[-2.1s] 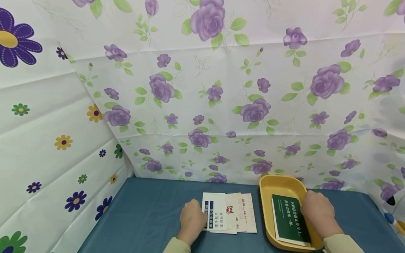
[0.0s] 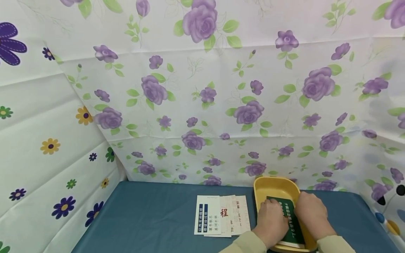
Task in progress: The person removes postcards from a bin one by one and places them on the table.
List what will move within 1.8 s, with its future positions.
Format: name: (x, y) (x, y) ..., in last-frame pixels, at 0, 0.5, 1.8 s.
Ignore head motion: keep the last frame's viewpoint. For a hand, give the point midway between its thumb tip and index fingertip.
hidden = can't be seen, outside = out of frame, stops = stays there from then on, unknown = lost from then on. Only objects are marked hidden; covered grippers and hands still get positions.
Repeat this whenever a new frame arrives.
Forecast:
left hand: (276, 208) (277, 214) (270, 214)

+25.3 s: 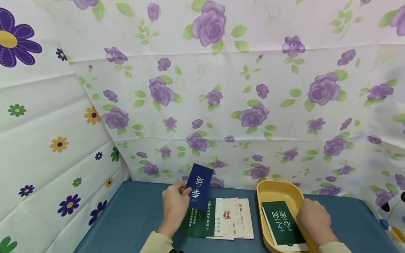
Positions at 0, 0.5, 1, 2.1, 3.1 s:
navy blue postcard with large white characters: (199, 187) (182, 201) (190, 210) (190, 214) (187, 213)
left hand: (188, 183) (172, 198) (180, 206) (180, 212) (219, 175)

